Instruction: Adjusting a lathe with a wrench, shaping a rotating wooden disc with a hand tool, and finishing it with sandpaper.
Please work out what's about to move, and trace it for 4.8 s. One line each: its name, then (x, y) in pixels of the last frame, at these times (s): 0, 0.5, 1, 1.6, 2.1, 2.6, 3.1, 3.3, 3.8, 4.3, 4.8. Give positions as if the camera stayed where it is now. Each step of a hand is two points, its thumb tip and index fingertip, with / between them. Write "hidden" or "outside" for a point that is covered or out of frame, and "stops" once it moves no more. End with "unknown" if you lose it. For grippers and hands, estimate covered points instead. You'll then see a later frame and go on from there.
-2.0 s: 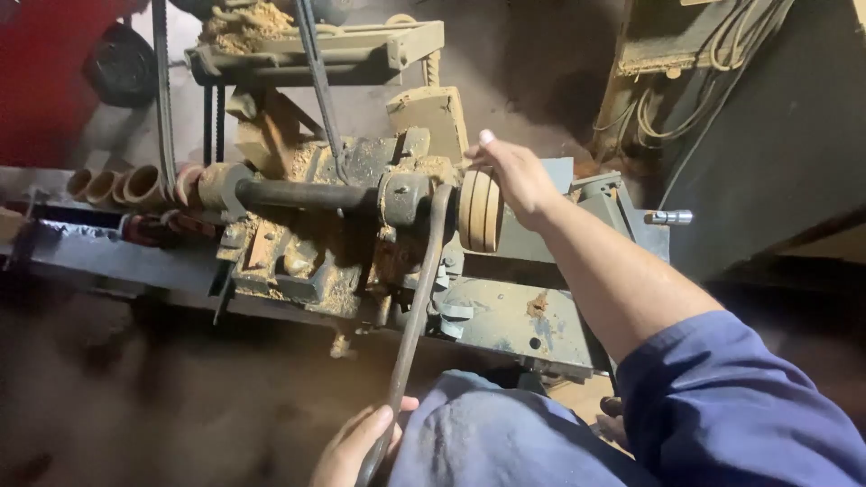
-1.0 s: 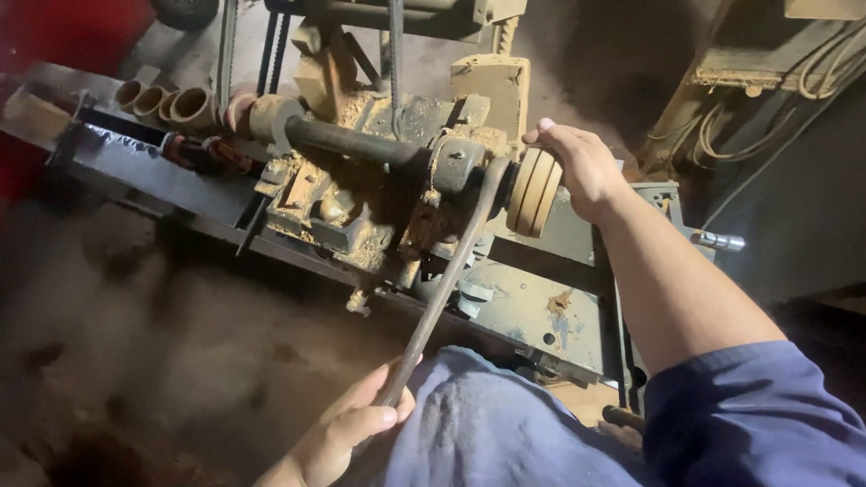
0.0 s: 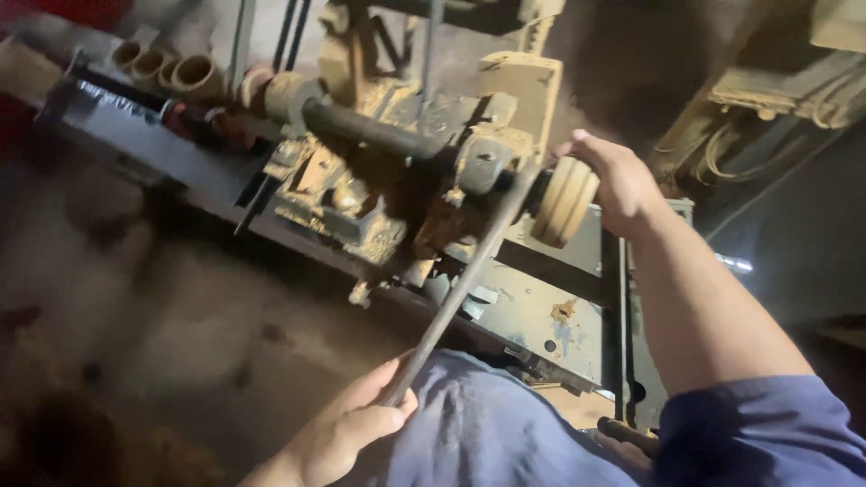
grooved wooden disc: (564, 203) (562, 204) (561, 204) (561, 203) (558, 205) (554, 208) (533, 214) (519, 212) (540, 204) (560, 200) (562, 200)
long bent metal bar: (457, 291) (384, 342) (315, 380) (345, 341) (366, 290) hidden hidden hidden hidden hidden hidden
left hand: (401, 416)/(440, 377) outside/(346, 404) outside/(295, 436) (325, 392)/(343, 371) (357, 305)/(364, 327) (338, 289)/(357, 305) (328, 280)/(332, 312) (325, 279)/(336, 306) (327, 278)/(345, 301) (337, 274)/(355, 293) (339, 272)/(355, 284)
right hand: (576, 131)/(555, 151) (574, 185)/(547, 156) (572, 183)/(548, 158) (569, 186)/(549, 155) (574, 143)/(547, 159) (565, 145)/(545, 153) (527, 201)/(523, 171) (503, 232)/(506, 192) (557, 189)/(562, 157) (563, 201)/(568, 165) (558, 216)/(579, 155)

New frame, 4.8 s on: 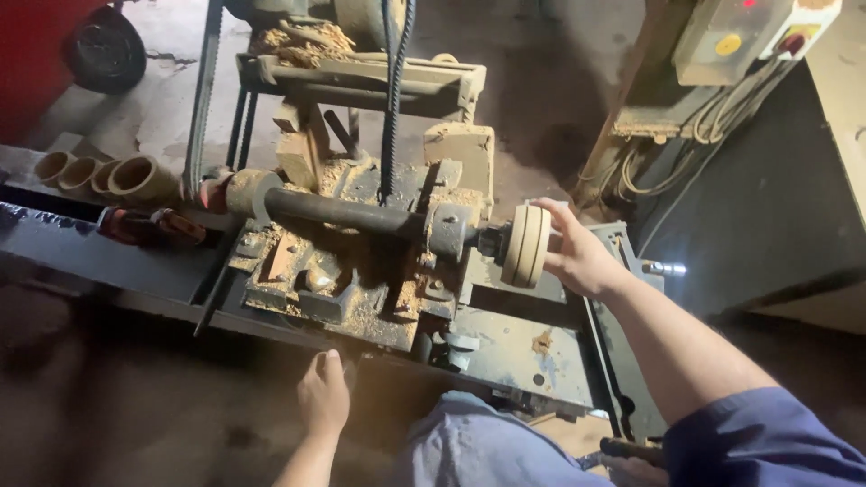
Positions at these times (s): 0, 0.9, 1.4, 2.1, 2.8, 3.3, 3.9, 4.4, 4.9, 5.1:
long rebar tongs: (394, 88) (394, 88) (394, 88) (394, 88) (330, 90) (260, 385) (375, 404) (383, 389) (367, 376) (378, 328)
left hand: (328, 352)/(344, 360) (337, 356)/(351, 369) (330, 376)/(335, 382) (401, 177)/(374, 155) (412, 142)/(390, 145) (370, 321)/(339, 313) (406, 427)/(363, 380) outside/(364, 483) (368, 454)/outside (377, 412)/(384, 432)
right hand: (526, 261)/(531, 206) (536, 258)/(542, 208) (550, 244)/(546, 215) (543, 249)/(549, 206) (542, 250)/(547, 202) (533, 256)/(533, 207) (539, 261)/(531, 211) (534, 262)/(526, 212) stops

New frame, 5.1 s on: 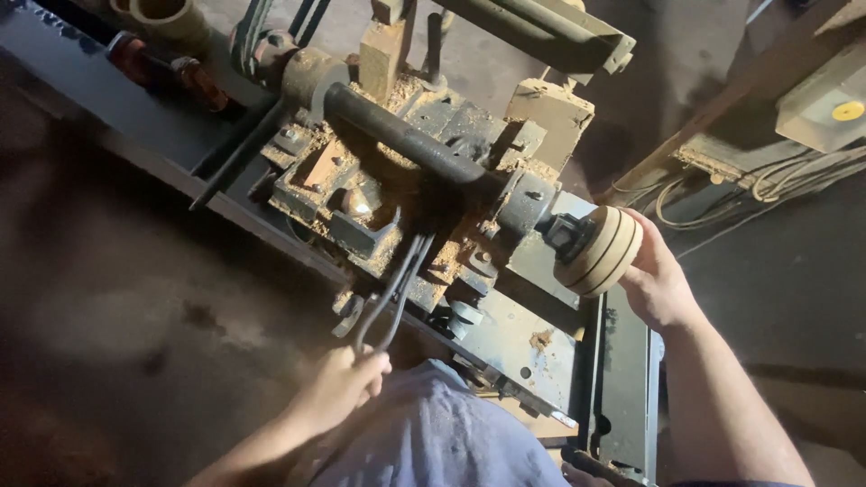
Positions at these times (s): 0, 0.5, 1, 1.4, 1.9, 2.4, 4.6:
grooved wooden disc: (599, 252) (605, 249) (602, 250) (601, 250) (601, 251) (599, 252) (553, 270)
long rebar tongs: (403, 277) (416, 247) stops
left hand: (382, 363)/(383, 385) (396, 392)/(395, 398) (403, 397)/(396, 410) (406, 406)/(398, 418) (396, 405)/(393, 417) (393, 408)/(391, 416) (255, 217)/(270, 184)
right hand: (612, 270)/(610, 213) (613, 261)/(617, 209) (610, 260)/(613, 214) (607, 260)/(610, 217) (604, 260)/(603, 217) (599, 267)/(604, 217) (566, 266)/(576, 236)

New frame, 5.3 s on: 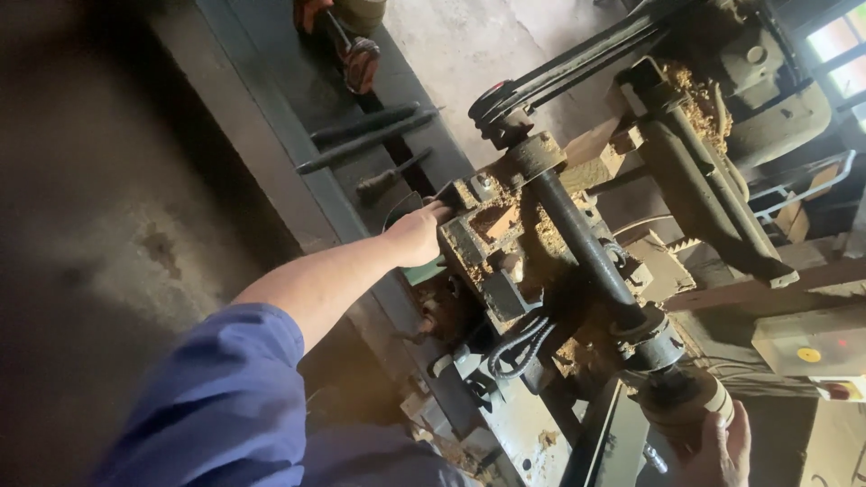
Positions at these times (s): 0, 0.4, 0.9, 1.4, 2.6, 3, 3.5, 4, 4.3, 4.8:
grooved wooden disc: (693, 406) (694, 409) (695, 411) (702, 409) (720, 410) (735, 417) (739, 418) (737, 416) (734, 414) (722, 413)
small silver wrench: hidden hidden (442, 211) (435, 218) (485, 479) (631, 426) (770, 360) (766, 350) (768, 356) (776, 372)
left hand: (421, 244)/(449, 210) (426, 245)/(451, 209) (422, 241)/(451, 209) (425, 224)/(438, 210) (476, 476)/(502, 467) (649, 433)/(632, 439) (784, 371)/(741, 384) (756, 358)/(740, 373) (774, 364)/(738, 375) (786, 384)/(737, 387)
right hand: (718, 411)/(725, 394) (720, 414)/(724, 398) (717, 419)/(711, 401) (727, 413)/(743, 400) (747, 433)/(731, 387) (757, 442)/(740, 387) (769, 450)/(753, 389) (759, 440)/(749, 388) (750, 431)/(750, 389) (728, 424)/(750, 390)

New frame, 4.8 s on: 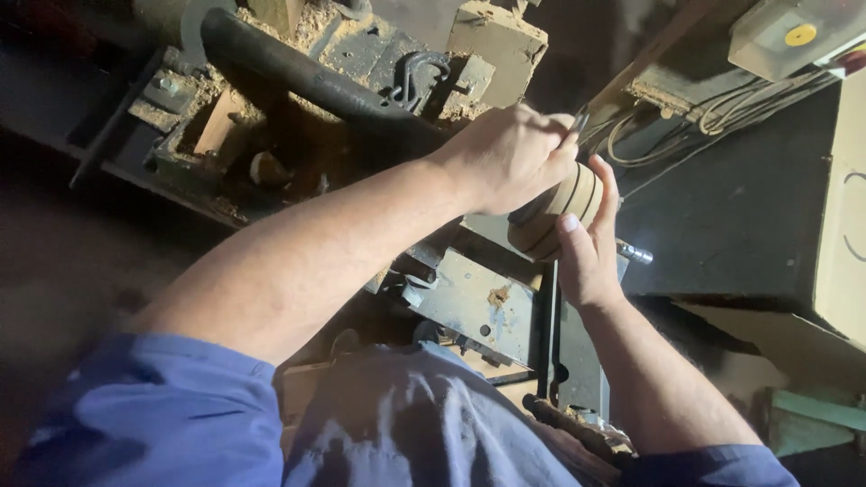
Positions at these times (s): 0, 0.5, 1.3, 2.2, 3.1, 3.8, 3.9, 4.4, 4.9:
small silver wrench: (575, 127) (529, 172) (589, 119) (587, 118) (585, 107) (597, 110) (583, 130) (536, 201) (575, 129)
left hand: (581, 139)/(547, 174) (549, 179)/(526, 194) (588, 139)/(564, 168) (594, 122)/(562, 160) (597, 109)/(566, 153) (604, 116)/(570, 157) (595, 132)/(571, 162) (559, 200)/(550, 200) (585, 131)/(562, 170)
right hand: (558, 227)/(594, 160) (557, 221)/(594, 157) (572, 214)/(601, 153) (576, 156)/(573, 176) (583, 159)/(561, 168) (580, 150)/(561, 169) (580, 150)/(556, 167) (589, 145)/(554, 164) (587, 150)/(568, 162)

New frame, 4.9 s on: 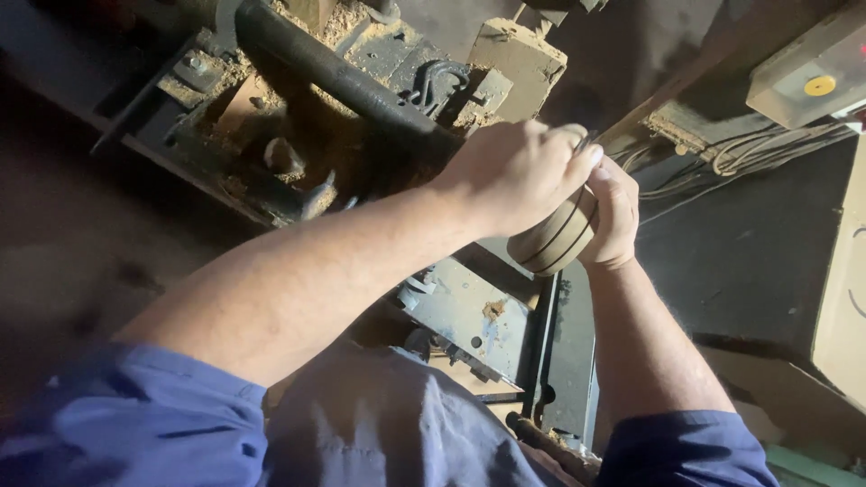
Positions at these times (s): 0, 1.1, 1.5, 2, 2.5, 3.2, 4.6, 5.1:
small silver wrench: (583, 145) (533, 228) (518, 247) (568, 151) (447, 228) (500, 214) (597, 145) (537, 223)
left hand: (593, 146)/(567, 183) (550, 227)/(558, 213) (534, 240)/(531, 233) (575, 159)/(570, 165) (468, 223)/(473, 222) (526, 210)/(523, 215) (605, 154)/(564, 190) (548, 223)/(536, 240)
right hand: (595, 170)/(575, 179) (595, 164)/(558, 179) (599, 166)/(556, 181) (611, 145)/(572, 158) (566, 191)/(540, 199) (622, 157)/(565, 178) (603, 164)/(584, 189) (601, 163)/(573, 189)

